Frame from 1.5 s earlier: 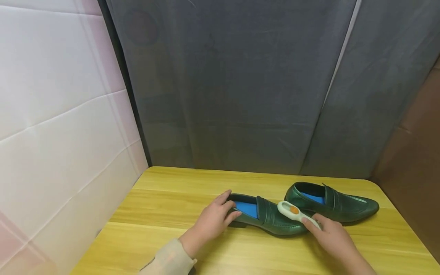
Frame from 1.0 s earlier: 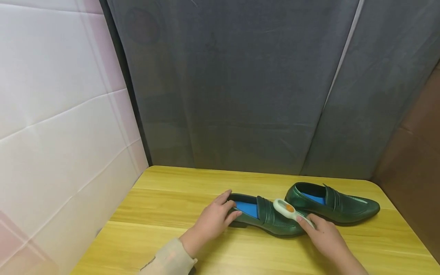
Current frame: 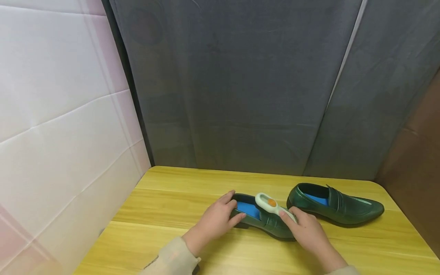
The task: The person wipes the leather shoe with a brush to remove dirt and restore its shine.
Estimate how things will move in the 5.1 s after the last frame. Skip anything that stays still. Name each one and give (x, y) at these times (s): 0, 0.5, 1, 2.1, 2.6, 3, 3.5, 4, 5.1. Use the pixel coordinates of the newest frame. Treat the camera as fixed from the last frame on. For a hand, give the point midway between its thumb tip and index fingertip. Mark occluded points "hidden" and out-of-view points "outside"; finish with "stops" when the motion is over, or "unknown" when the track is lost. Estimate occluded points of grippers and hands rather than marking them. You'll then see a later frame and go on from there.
pale green shoe brush with orange button: (273, 205) (281, 210) (297, 215) (306, 220) (295, 220) (289, 220) (274, 217) (293, 222) (327, 231)
right hand: (272, 213) (280, 217) (296, 223) (305, 226) (294, 227) (288, 225) (274, 220) (292, 224) (326, 234)

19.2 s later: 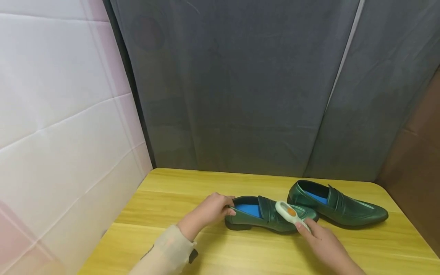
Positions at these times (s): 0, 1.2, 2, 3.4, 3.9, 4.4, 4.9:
pale green shoe brush with orange button: (291, 214) (290, 203) (316, 226) (264, 236) (301, 235) (323, 224) (295, 224)
right hand: (286, 223) (287, 213) (315, 232) (266, 239) (300, 239) (321, 232) (292, 230)

